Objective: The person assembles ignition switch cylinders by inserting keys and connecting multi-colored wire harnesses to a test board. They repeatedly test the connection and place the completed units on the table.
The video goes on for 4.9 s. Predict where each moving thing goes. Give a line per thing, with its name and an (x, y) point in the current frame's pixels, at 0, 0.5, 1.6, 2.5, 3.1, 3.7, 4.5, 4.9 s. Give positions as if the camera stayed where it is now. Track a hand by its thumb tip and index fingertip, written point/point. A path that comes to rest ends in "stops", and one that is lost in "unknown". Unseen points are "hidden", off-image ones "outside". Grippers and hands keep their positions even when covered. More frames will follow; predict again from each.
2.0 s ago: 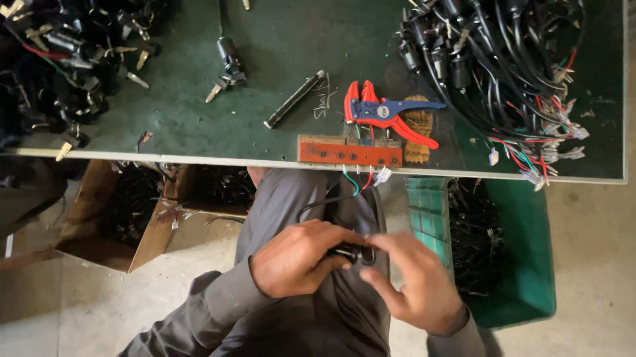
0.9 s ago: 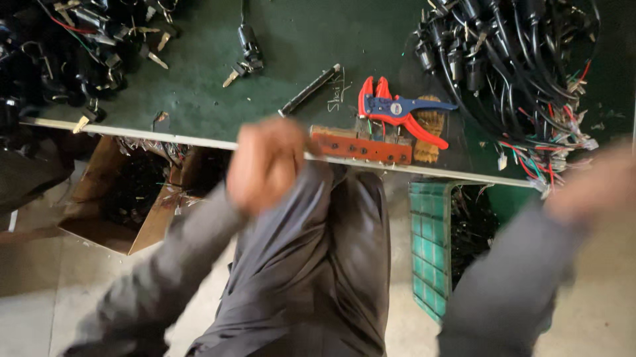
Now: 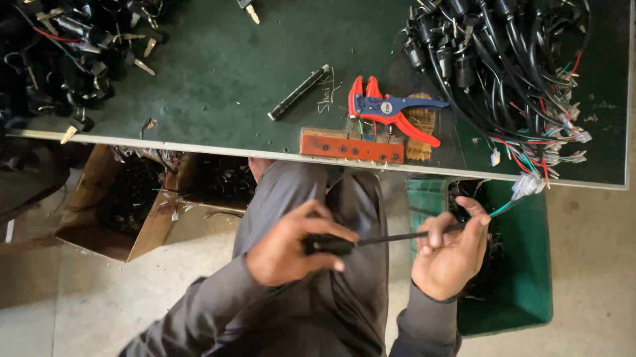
black ignition switch with keys and wire harness: (336, 244) (324, 210) (321, 217) (321, 196) (318, 179) (328, 182) stops
left hand: (334, 263)/(343, 231) (350, 217)/(351, 202) (344, 224)/(349, 213) (344, 199)/(348, 196) (338, 176)/(339, 176) (349, 174)/(352, 182) stops
right hand: (476, 213)/(441, 201) (339, 247)/(328, 255) (366, 232)/(365, 221) (360, 199)/(360, 200) (353, 175)/(359, 179) (367, 172)/(371, 169) (366, 183)/(370, 184) (366, 180)/(368, 181)

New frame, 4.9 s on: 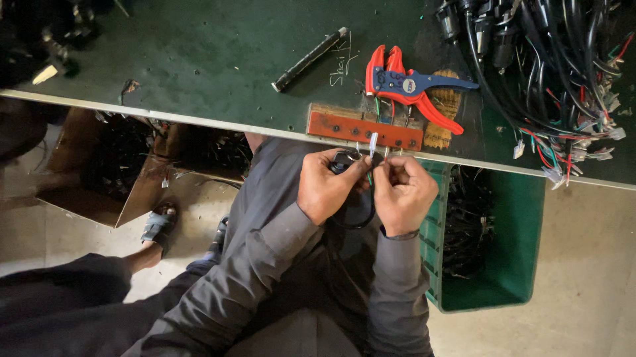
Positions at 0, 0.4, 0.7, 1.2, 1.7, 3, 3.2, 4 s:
right hand: (383, 164)/(386, 165) (384, 149)/(392, 149) (400, 164)/(404, 162) (400, 166)/(395, 164) (389, 169)/(386, 162) (384, 158)/(380, 151) (403, 157)/(390, 154) (374, 160)/(368, 154)

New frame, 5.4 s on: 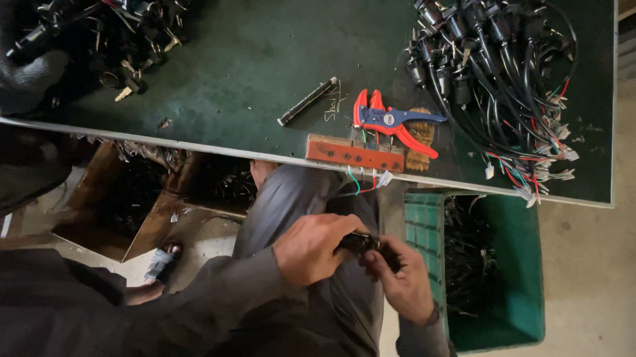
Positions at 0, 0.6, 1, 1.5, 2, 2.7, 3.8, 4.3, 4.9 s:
black ignition switch with keys and wire harness: (356, 242) (353, 245) (335, 225) (346, 235) (362, 239) (361, 249) (386, 250) outside (367, 71)
left hand: (349, 256)/(359, 235) (354, 265)/(362, 233) (343, 243)/(352, 217) (338, 245)/(358, 225) (355, 250)/(366, 225) (354, 171)/(347, 178) (382, 272)/(392, 243) (356, 236)/(355, 217) (267, 175)/(267, 162)
right hand: (370, 254)/(366, 252) (385, 244)/(382, 238) (434, 251)/(425, 250) (377, 246)/(390, 253) (384, 233)/(382, 242) (392, 242)/(386, 249) (421, 243)/(396, 258) (549, 250)/(550, 240) (437, 186)/(437, 178)

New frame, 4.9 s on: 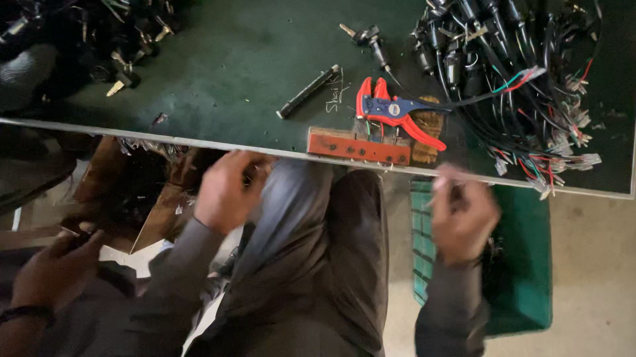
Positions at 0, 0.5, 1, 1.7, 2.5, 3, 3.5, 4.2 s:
black ignition switch with keys and wire harness: hidden hidden hidden (288, 193) (319, 216) (321, 211) (331, 209) (329, 188)
right hand: (445, 179)/(445, 171) (352, 244)/(351, 237) (374, 239)/(372, 232) (384, 216)/(361, 223) (362, 223)/(363, 219) (372, 230)/(367, 222) (366, 218)/(366, 217) (369, 179)/(374, 186)

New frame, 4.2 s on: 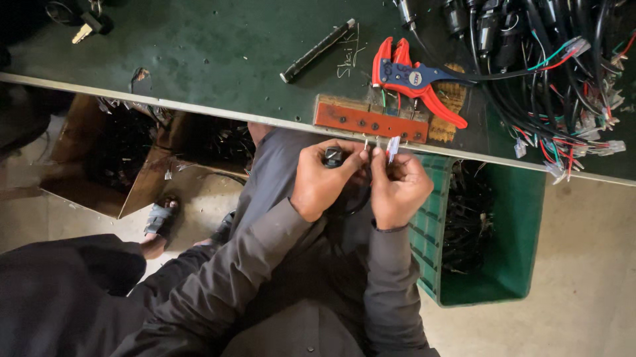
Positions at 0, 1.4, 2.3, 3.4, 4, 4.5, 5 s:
black ignition switch with keys and wire harness: (335, 159) (347, 158) (345, 157) (345, 153) (344, 153) (393, 266) (383, 217)
left hand: (364, 153)/(365, 154) (377, 149)/(375, 161) (376, 146)/(373, 159) (373, 144)/(371, 152) (371, 138)/(369, 149) (386, 289)/(418, 265) (380, 239)/(398, 209)
right hand: (380, 151)/(384, 159) (392, 149)/(398, 152) (403, 150)/(394, 150) (386, 155)/(382, 149) (370, 157)/(366, 151) (380, 148)/(374, 147) (397, 231)/(392, 227)

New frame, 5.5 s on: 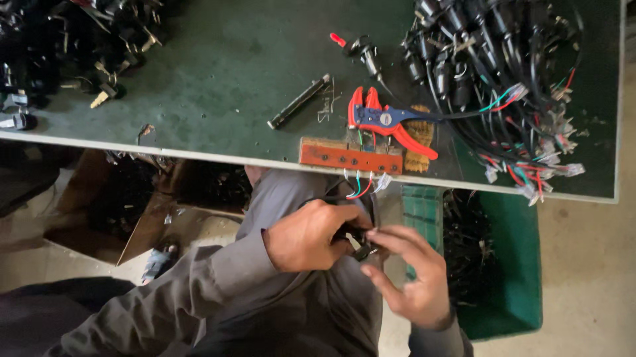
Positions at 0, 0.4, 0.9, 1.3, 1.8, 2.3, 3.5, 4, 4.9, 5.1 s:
black ignition switch with keys and wire harness: (354, 236) (348, 235) (341, 223) (341, 224) (373, 261) (577, 301) hidden hidden hidden hidden
left hand: (348, 248)/(363, 228) (361, 259)/(369, 219) (348, 238)/(356, 208) (343, 239)/(354, 213) (348, 275)/(377, 247) (332, 286)/(328, 257) unknown
right hand: (371, 261)/(377, 231) (375, 241)/(376, 229) (445, 233)/(430, 244) (395, 229)/(386, 241) (384, 254)/(383, 243) (474, 161)/(484, 147) (361, 240)/(361, 225) (395, 220)/(375, 221) (373, 230)/(373, 222) (361, 241)/(364, 225)

